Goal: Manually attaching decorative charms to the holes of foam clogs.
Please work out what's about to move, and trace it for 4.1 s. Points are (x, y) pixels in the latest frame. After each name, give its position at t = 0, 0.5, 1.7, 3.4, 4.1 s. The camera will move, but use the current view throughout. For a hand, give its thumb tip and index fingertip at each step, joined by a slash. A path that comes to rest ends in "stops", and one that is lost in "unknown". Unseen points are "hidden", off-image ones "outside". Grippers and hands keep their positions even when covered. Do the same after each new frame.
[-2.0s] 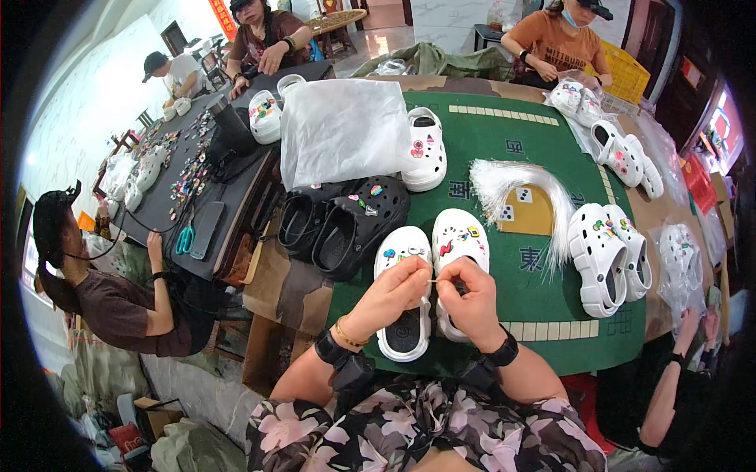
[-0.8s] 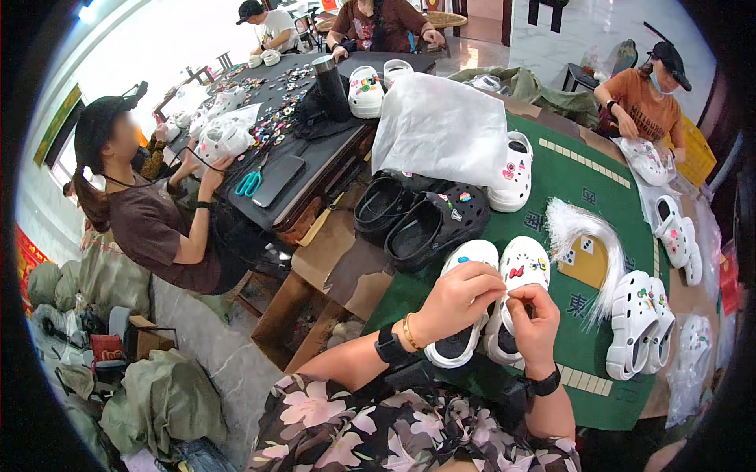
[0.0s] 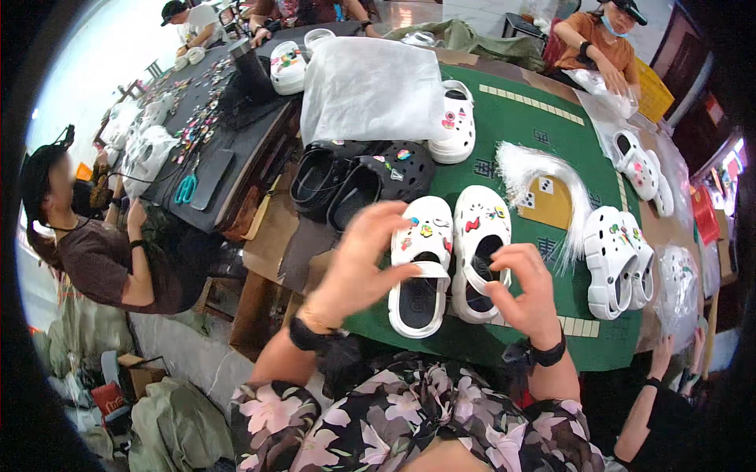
white clog with charms (left foot): (421, 264) (414, 265) (650, 217) stops
white clog with charms (right foot): (481, 253) (480, 247) (662, 270) stops
black clog with pink bow charm: (321, 177) (325, 173) (403, 241) (396, 256) (396, 256)
black clog with rainbow charm: (380, 183) (377, 187) (463, 263) stops
white non-woven bag: (372, 92) (372, 92) (372, 92) (316, 156) (311, 159)
thin white plastic tie: (418, 267) (380, 266) hidden hidden hidden
left hand: (410, 263)/(410, 228) (339, 200)/(314, 175) (436, 292)/(415, 279) (344, 199)/(335, 192) (358, 199)/(335, 176)
right hand: (492, 284)/(500, 269) (426, 279)/(428, 260) (681, 240)/(691, 228) (513, 290)/(513, 285) (515, 290)/(515, 288)

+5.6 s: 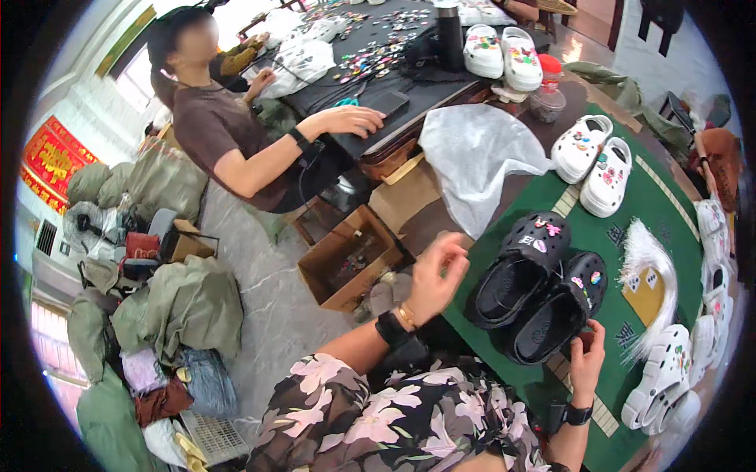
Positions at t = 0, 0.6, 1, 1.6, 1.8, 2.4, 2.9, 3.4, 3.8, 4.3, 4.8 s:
black clog with rainbow charm: (558, 308) (561, 306) (562, 306) (563, 310) (556, 304) (556, 305) (560, 304) (565, 305) (571, 299) stops
left hand: (462, 262)/(457, 239) (351, 278)/(344, 271) (348, 278)/(347, 274) (363, 272)/(358, 269) (347, 280)/(342, 276) (347, 295)/(343, 294) (375, 243)/(370, 231) (498, 323)/(517, 300) (506, 320)/(527, 292) (514, 330)/(537, 305) (573, 360)/(588, 341)
right hand: (577, 340)/(589, 321) (576, 341)/(590, 321) (578, 340)/(591, 320) (579, 348)/(593, 328) (576, 340)/(588, 320) (575, 342)/(589, 322) (576, 340)/(588, 321) (571, 333)/(592, 314) (635, 333)/(639, 322) (630, 350)/(631, 350) (588, 350)/(592, 347)

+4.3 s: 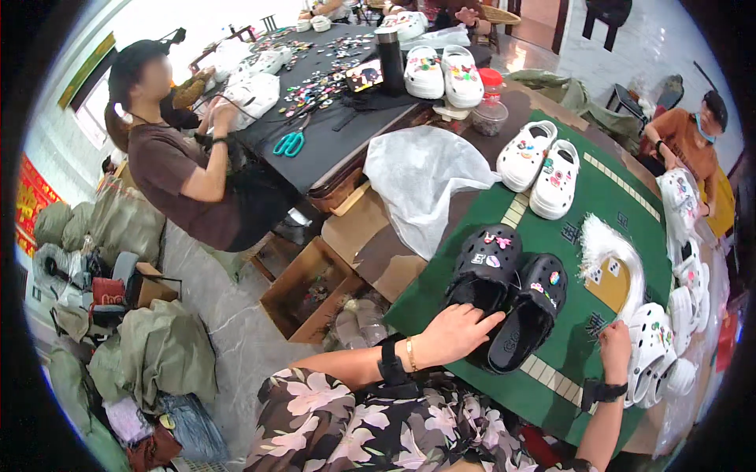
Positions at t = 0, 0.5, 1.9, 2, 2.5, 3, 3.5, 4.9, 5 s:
thin white plastic tie: hidden (560, 344) (496, 362) (496, 353) (504, 319) (490, 314) (477, 295) hidden hidden
left hand: (481, 341)/(500, 315) (545, 361)/(557, 341) (480, 357)/(475, 349) (484, 351)/(481, 344) (461, 286)/(472, 268) (462, 289)/(473, 267) (477, 272)/(480, 269) (544, 305)/(530, 300) (543, 307)/(529, 302)
right hand: (605, 339)/(605, 339) (559, 349)/(562, 345) (528, 354)/(525, 338) (506, 367)/(502, 355) (514, 344)/(507, 350) (498, 337)/(487, 346) (476, 311)/(463, 320) (496, 361)/(498, 343) (499, 359)/(501, 340)

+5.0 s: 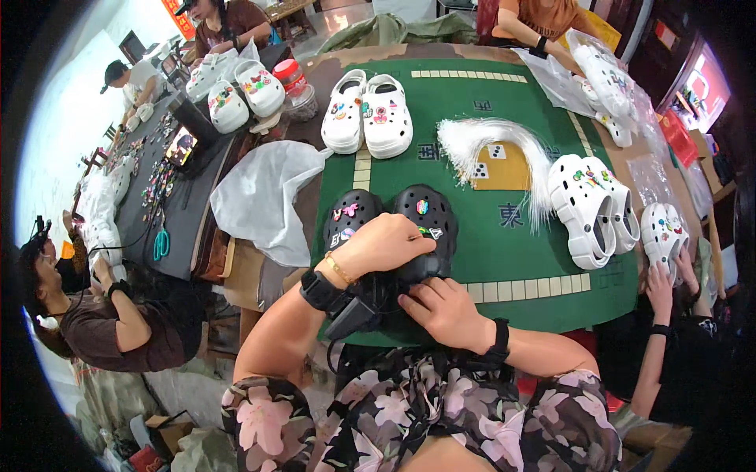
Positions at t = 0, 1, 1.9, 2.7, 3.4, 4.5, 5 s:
left hand: (426, 243)/(413, 245) (368, 216)/(371, 242) (379, 226)/(384, 233) stops
right hand: (419, 314)/(406, 298) (413, 222)/(406, 222) (401, 223)/(399, 233) stops

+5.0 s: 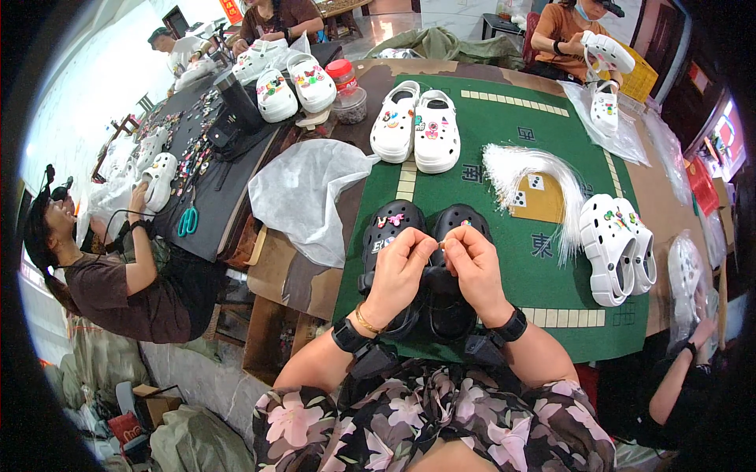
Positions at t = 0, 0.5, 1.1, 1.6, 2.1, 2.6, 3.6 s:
clear plastic bag with label: hidden hidden (436, 147) (436, 147) (436, 147) (436, 147) (489, 203)
left hand: (431, 240)/(430, 249) (430, 240)/(430, 249) (430, 242)/(429, 246) (425, 249)/(424, 230) (426, 250)/(425, 230) (417, 246)/(416, 227) (447, 290)/(449, 265)
right hand: (448, 241)/(444, 249) (448, 240)/(444, 248) (444, 243)/(442, 249) (445, 241)/(444, 248) (443, 244)/(442, 250) (444, 236)/(444, 228) (564, 205)/(561, 203)

